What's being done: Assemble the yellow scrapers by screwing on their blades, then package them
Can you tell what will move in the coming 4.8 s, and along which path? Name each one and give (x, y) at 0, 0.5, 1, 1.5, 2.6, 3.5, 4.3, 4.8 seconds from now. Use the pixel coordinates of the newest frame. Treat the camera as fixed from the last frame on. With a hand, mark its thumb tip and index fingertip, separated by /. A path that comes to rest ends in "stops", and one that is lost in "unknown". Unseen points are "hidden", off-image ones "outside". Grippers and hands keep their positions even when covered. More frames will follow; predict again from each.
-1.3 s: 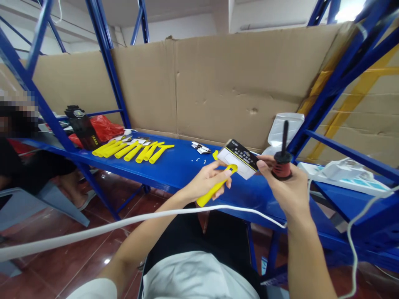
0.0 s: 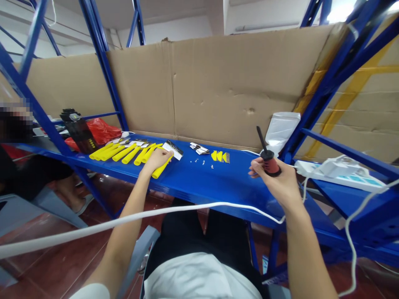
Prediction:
red and black screwdriver: (269, 159) (265, 159) (265, 156) (263, 154) (232, 145) hidden (237, 151) (239, 147)
yellow scraper handle: (164, 150) (166, 149) (161, 137) (180, 146) (194, 166) (199, 171) stops
small yellow clamp plate: (224, 157) (224, 157) (224, 157) (224, 157) (224, 157) hidden (230, 160) (231, 162)
left hand: (174, 153)/(169, 161) (166, 152)/(164, 152) (159, 143)/(160, 142) (183, 143)/(184, 141) (207, 163)/(200, 162) (210, 169)/(205, 168) stops
right hand: (249, 161)/(254, 164) (248, 162)/(251, 165) (249, 160)/(253, 165) (255, 157)/(261, 163) (224, 156)/(231, 154) unknown

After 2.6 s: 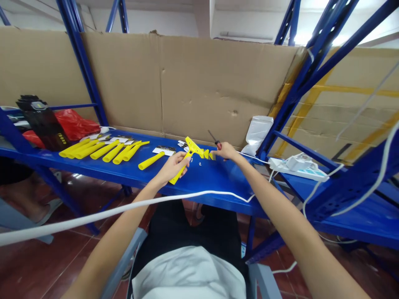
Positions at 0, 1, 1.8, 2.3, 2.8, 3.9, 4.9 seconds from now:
red and black screwdriver: (218, 144) hidden (222, 150) (224, 146) (230, 139) (208, 150) (214, 151)
yellow scraper handle: (184, 164) (189, 168) (189, 169) (188, 170) (186, 169) (178, 177) (177, 178)
metal scraper blade: hidden hidden (219, 159) (215, 150) (217, 140) (196, 160) (192, 159)
left hand: (197, 160)/(190, 160) (199, 166)/(194, 166) (199, 166)/(195, 166) (198, 165)/(194, 167) (196, 167)/(193, 164) (200, 165)/(193, 168) (199, 164)/(193, 169)

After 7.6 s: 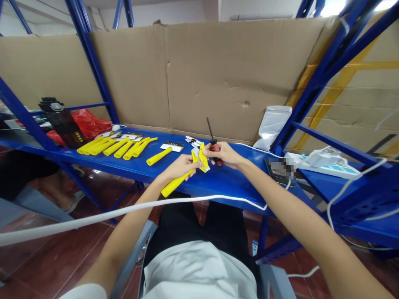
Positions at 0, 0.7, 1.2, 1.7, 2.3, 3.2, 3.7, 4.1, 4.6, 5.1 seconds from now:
red and black screwdriver: (214, 146) (209, 151) (208, 151) (209, 150) (210, 150) (208, 151) (207, 150) (209, 148) (216, 148) (214, 152)
yellow scraper handle: (184, 175) (184, 175) (183, 176) (183, 177) (184, 177) (184, 177) (184, 177) (186, 176) (184, 166) (184, 166)
metal scraper blade: (197, 154) (202, 159) (205, 162) (207, 165) (208, 166) (208, 166) (208, 167) (210, 165) (196, 144) (197, 144)
small yellow clamp plate: (203, 156) (200, 160) (200, 161) (201, 162) (201, 162) (201, 163) (201, 163) (203, 161) (193, 148) (194, 148)
left hand: (207, 165)/(199, 169) (208, 167)/(198, 170) (208, 164)/(198, 169) (208, 165)/(204, 171) (209, 168)/(201, 173) (207, 165)/(204, 171) (208, 166)/(204, 173) (209, 165)/(199, 172) (199, 150)/(191, 155) (199, 150)/(191, 156)
right hand: (203, 155)/(206, 152) (197, 160)/(203, 158) (196, 160)/(203, 159) (197, 160)/(205, 159) (197, 157)/(203, 158) (197, 159)/(204, 160) (197, 161)/(205, 160) (199, 158)/(204, 158) (205, 153)/(218, 154) (206, 162)/(213, 159)

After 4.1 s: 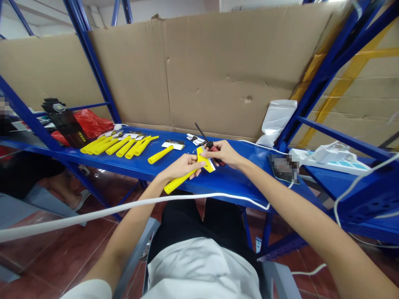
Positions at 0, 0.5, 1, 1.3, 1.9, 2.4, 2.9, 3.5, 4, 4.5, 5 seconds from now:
red and black screwdriver: (210, 145) (218, 145) (216, 149) (216, 149) (217, 147) (216, 148) (218, 146) (217, 144) (213, 147) stops
yellow scraper handle: (187, 174) (185, 164) (185, 164) (185, 164) (185, 165) (186, 166) (186, 168) stops
metal scraper blade: (211, 163) (197, 142) (198, 142) (198, 142) (199, 144) (200, 144) (202, 147) (201, 152) stops
small yellow clamp plate: (204, 159) (194, 146) (195, 146) (195, 146) (196, 147) (197, 148) (198, 150) (198, 154) stops
left hand: (210, 163)/(200, 170) (200, 148)/(192, 153) (200, 148)/(192, 153) (201, 149)/(194, 153) (202, 149)/(196, 154) (203, 151)/(196, 154) (205, 153)/(197, 156) (204, 156)/(197, 163) stops
right hand: (200, 156)/(205, 155) (207, 151)/(219, 151) (208, 160)/(214, 157) (209, 160)/(213, 158) (211, 156)/(211, 154) (210, 157)/(214, 156) (210, 154)/(217, 153) (202, 155)/(217, 151) (199, 161)/(214, 155) (198, 161)/(212, 155) unknown

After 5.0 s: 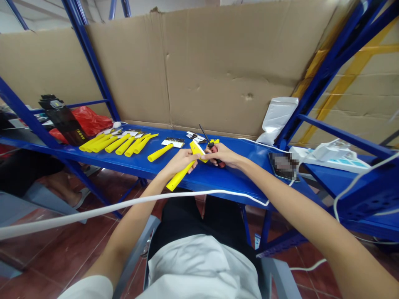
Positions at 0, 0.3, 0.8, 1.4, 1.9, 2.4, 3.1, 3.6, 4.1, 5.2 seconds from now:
red and black screwdriver: (211, 146) (211, 147) (219, 144) (215, 146) (217, 138) (210, 141) (210, 143) (211, 144) (213, 143) (220, 142)
yellow scraper handle: (185, 169) (185, 168) (185, 166) (187, 168) (186, 170) (186, 171) (186, 171) (186, 171) (185, 171) (206, 156)
metal scraper blade: (199, 148) (200, 148) (201, 147) (205, 152) (205, 157) (207, 161) (209, 162) (209, 162) (210, 161) hidden
small yellow clamp plate: (197, 151) (197, 151) (198, 149) (201, 153) (201, 156) (201, 157) (203, 158) (203, 158) (204, 158) (211, 155)
left hand: (204, 155)/(197, 162) (205, 154)/(197, 161) (202, 151)/(196, 156) (207, 156)/(200, 162) (206, 159)/(196, 168) (205, 160)/(197, 170) (208, 162)/(197, 171) (207, 162)/(197, 171) (208, 161)/(198, 171) (198, 166)/(215, 163)

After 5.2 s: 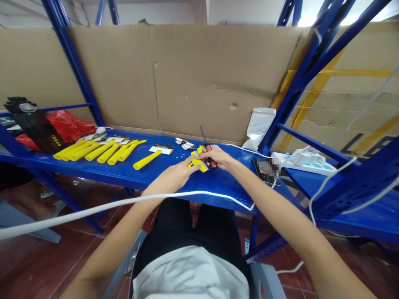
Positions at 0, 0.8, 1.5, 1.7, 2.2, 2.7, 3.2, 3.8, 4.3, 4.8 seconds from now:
yellow scraper handle: (195, 163) (168, 159) (170, 160) (170, 160) (169, 159) (177, 165) (179, 167) stops
metal scraper blade: hidden (180, 132) (182, 134) (181, 133) (181, 132) (186, 143) stops
small yellow clamp plate: (199, 162) (179, 138) (180, 139) (180, 139) (179, 137) (185, 148) stops
left hand: (186, 174)/(203, 170) (174, 155)/(174, 135) (176, 153)/(173, 137) (177, 153)/(173, 137) (175, 151)/(172, 139) (184, 155)/(178, 147) (187, 158)/(182, 149) stops
right hand: (192, 157)/(205, 153) (196, 163)/(197, 160) (199, 160)/(201, 160) (199, 160)/(201, 160) (201, 154)/(204, 154) (201, 144)/(202, 145) (195, 153)/(197, 153) (189, 155)/(202, 153) (191, 157)/(204, 151) (192, 156)/(205, 150)

